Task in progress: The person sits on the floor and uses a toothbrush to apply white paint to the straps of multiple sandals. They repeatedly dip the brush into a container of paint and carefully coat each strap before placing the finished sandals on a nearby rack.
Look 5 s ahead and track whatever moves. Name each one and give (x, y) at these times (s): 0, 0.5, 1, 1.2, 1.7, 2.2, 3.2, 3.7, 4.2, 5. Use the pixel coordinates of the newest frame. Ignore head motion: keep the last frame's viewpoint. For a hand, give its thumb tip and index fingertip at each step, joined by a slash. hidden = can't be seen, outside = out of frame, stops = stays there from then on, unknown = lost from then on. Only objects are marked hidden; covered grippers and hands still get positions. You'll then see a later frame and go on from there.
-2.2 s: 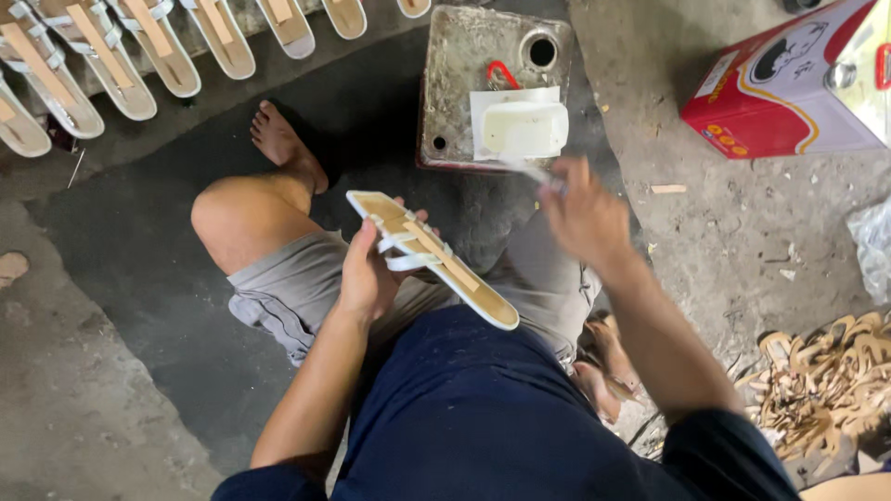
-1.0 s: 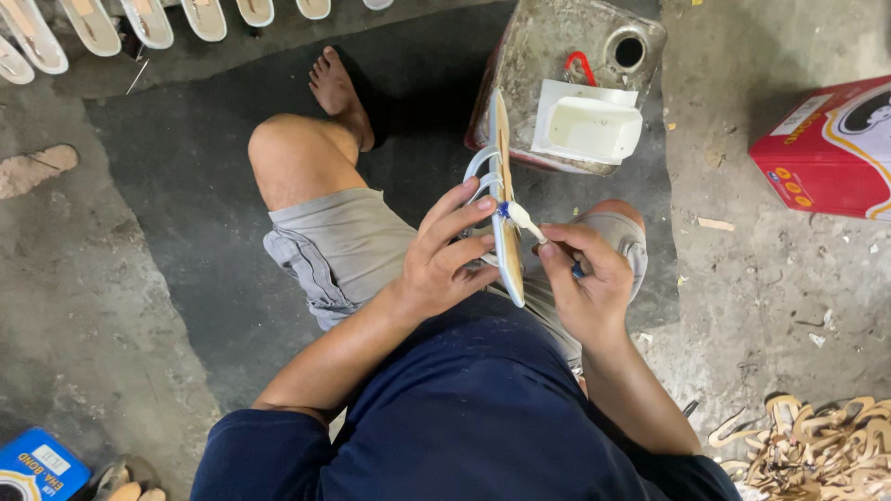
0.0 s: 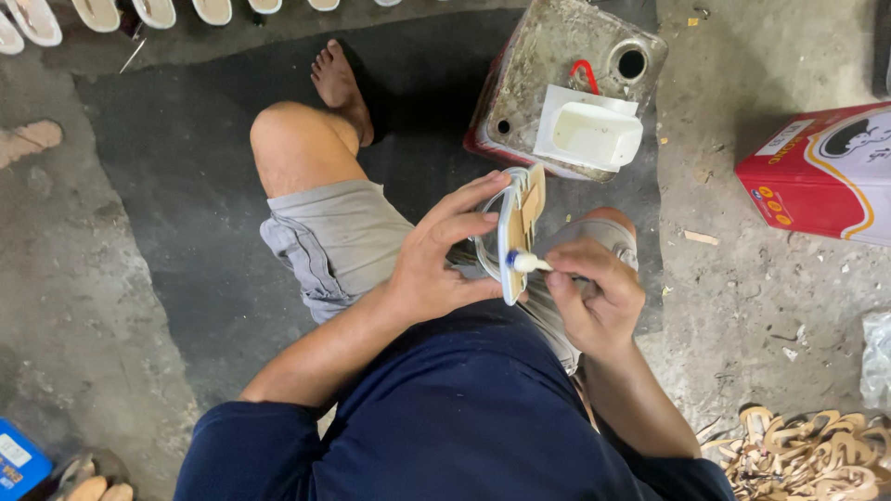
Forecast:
white strappy sandal with tan sole: (519, 231) (516, 240) (526, 268) (531, 285) (521, 287) (516, 294) (475, 290) (487, 271) (515, 293) (510, 292)
white and blue toothbrush: (551, 269) (555, 266) (560, 255) (565, 258) (591, 239) (578, 245) (590, 238) (673, 151) (554, 252) (557, 261)
left hand: (517, 297)/(496, 219) (519, 308)/(495, 205) (519, 323)/(512, 200) (515, 320)/(516, 199) (496, 267)/(514, 182) (487, 239)/(513, 176) (417, 220)/(479, 187) (453, 211)/(468, 182) (490, 243)/(500, 182) (492, 246)/(496, 184)
right hand: (554, 269)/(557, 260) (556, 268)/(560, 256) (563, 259)/(567, 251) (565, 260)/(569, 253) (576, 240)/(581, 231) (583, 243)/(588, 237) (595, 248)/(592, 233) (630, 154)/(626, 147) (554, 253)/(555, 241) (564, 262)/(564, 250)

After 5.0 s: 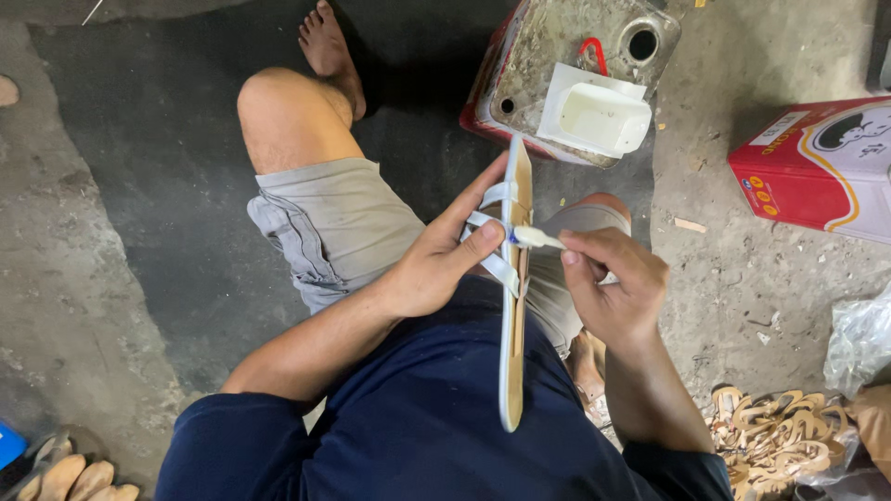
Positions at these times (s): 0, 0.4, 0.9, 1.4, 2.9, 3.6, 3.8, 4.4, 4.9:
white strappy sandal with tan sole: (514, 278) (511, 291) (517, 287) (523, 283) (518, 261) (480, 229) (477, 215) (490, 187) (485, 169)
white and blue toothbrush: (562, 246) (567, 274) (568, 261) (566, 260) (566, 256) (639, 126) (647, 126) (543, 238) (540, 259)
left hand: (497, 229)/(502, 162) (501, 292)/(506, 180) (509, 294)/(509, 178) (508, 298)/(511, 178) (502, 269)/(491, 157) (453, 195)/(492, 182) (455, 183)/(466, 151) (473, 192)/(446, 111) (465, 180)/(435, 98)
right hand: (569, 247)/(571, 235) (572, 268)/(574, 258) (572, 262)/(575, 254) (567, 260)/(572, 255) (565, 263)/(568, 252) (620, 119)/(614, 113) (623, 128)/(622, 124) (546, 240)/(543, 226) (543, 261)/(543, 253)

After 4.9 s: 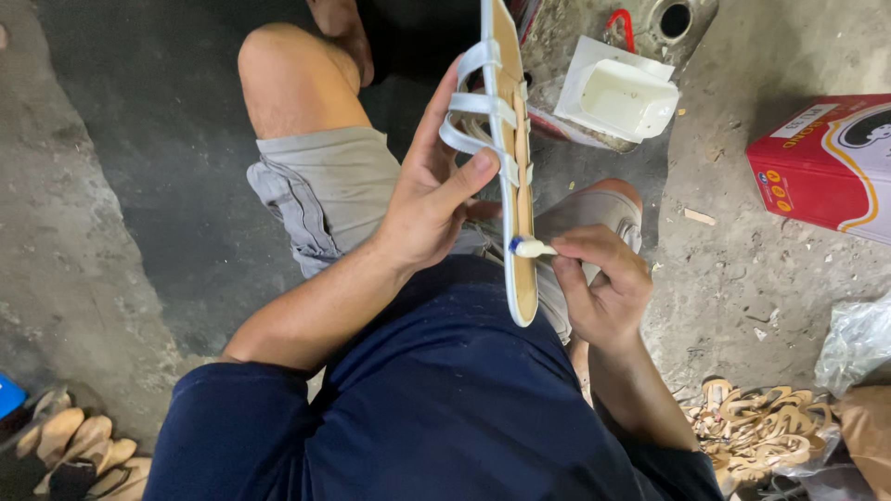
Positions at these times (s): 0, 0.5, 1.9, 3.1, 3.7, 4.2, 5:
white strappy sandal with tan sole: (508, 153) (487, 139) (502, 163) (516, 162) (576, 202) (576, 213) (556, 194)
white and blue toothbrush: (557, 252) (572, 317) (648, 179) (559, 256) (650, 142) (631, 181) (578, 241)
left hand: (487, 164)/(458, 72) (461, 137)/(435, 82) (521, 190)/(496, 153) (520, 185)/(508, 146) (542, 255)/(569, 180) (541, 252)/(572, 169) (521, 212)/(555, 140)
right hand: (560, 254)/(562, 246) (536, 297)/(574, 271) (656, 194)/(656, 179) (557, 262)/(560, 248) (652, 161)/(661, 142) (625, 187)/(636, 173) (577, 238)/(582, 233)

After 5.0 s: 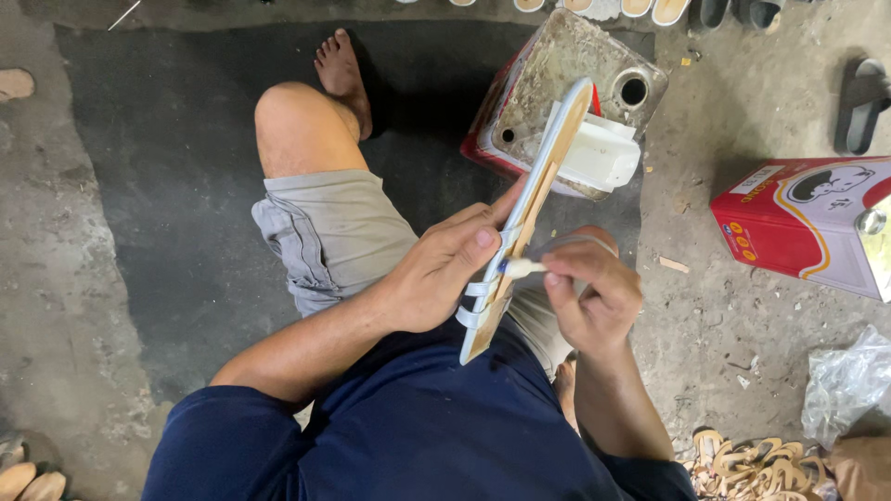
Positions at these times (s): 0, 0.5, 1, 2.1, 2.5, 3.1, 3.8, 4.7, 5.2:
white strappy sandal with tan sole: (523, 223) (520, 219) (469, 212) (518, 194) (522, 204) (480, 187) (551, 206) outside outside
white and blue toothbrush: (547, 267) (536, 277) (609, 156) (549, 257) (559, 252) (660, 235) (707, 171) (615, 246) (632, 286)
left hand: (494, 235)/(522, 180) (490, 229)/(519, 176) (450, 194)/(472, 214) (494, 252)/(502, 231) (495, 257)/(504, 236) (499, 271)/(510, 216) (508, 258)/(511, 235) unknown
right hand: (547, 265)/(550, 259) (539, 274)/(541, 268) (617, 173)/(616, 164) (552, 257)/(554, 248) (559, 256)/(560, 248) (630, 257)/(607, 234) (650, 207)/(650, 195) (594, 240)/(596, 236) (585, 257)/(581, 262)

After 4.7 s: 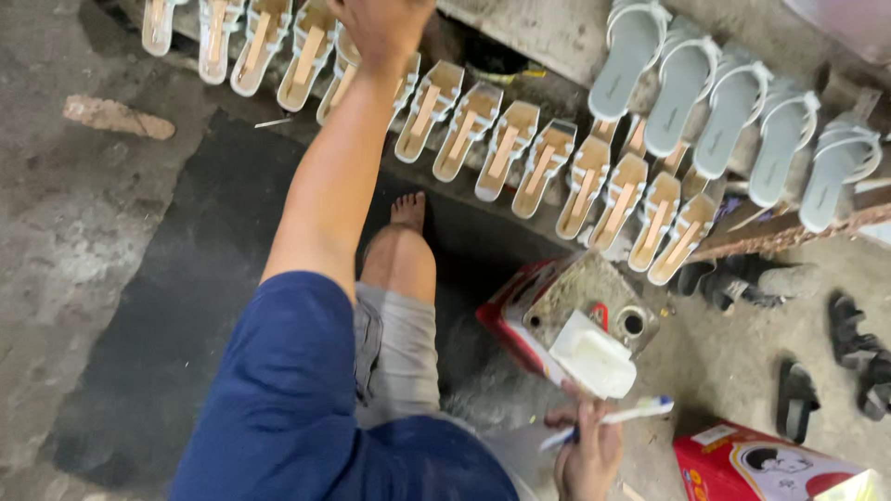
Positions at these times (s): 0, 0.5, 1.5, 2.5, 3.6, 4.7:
white strappy sandal with tan sole: (426, 95) outside hidden hidden hidden hidden
white and blue toothbrush: (607, 420) (607, 464) (540, 388) outside hidden (737, 499)
small white plastic tub: (600, 362) (600, 362) (600, 362) (670, 394) (707, 442) (691, 421)
right hand: (590, 409)/(592, 406) (569, 422)/(564, 426) (534, 403)/(540, 390) outside (750, 495)/outside outside

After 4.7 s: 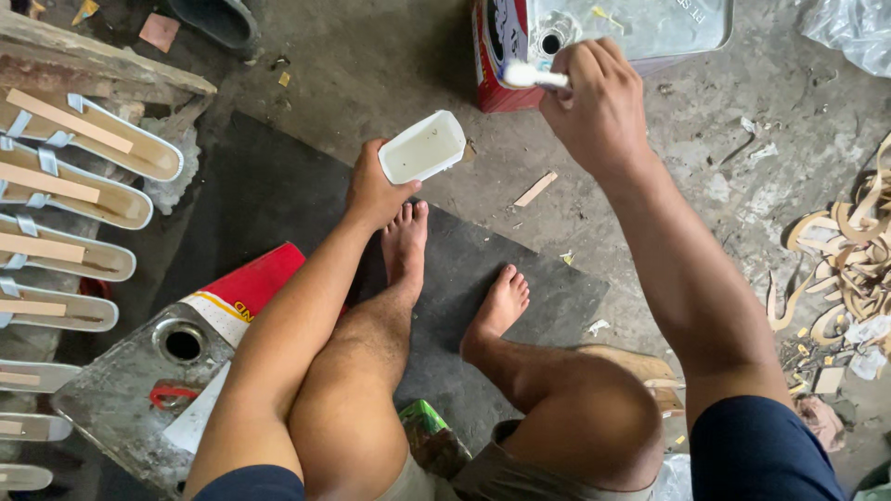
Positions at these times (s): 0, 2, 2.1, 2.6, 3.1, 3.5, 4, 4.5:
white and blue toothbrush: (554, 81) hidden (787, 16) (813, 82) (781, 89) (878, 211) hidden hidden
small white plastic tub: (422, 147) (431, 117) (428, 106) (426, 119) (425, 142) (426, 131) (420, 123) (424, 117)
large red and white tin with shiny top: (585, 39) hidden (637, 76) (666, 107) (644, 122) (669, 128) (679, 129) (669, 106)
left hand: (417, 184)/(386, 143) (423, 152)/(395, 109) (423, 147)/(393, 104) (422, 159)/(392, 115) (424, 176)/(391, 137) (424, 169)/(389, 129) (419, 157)/(383, 121) (420, 151)/(388, 110)

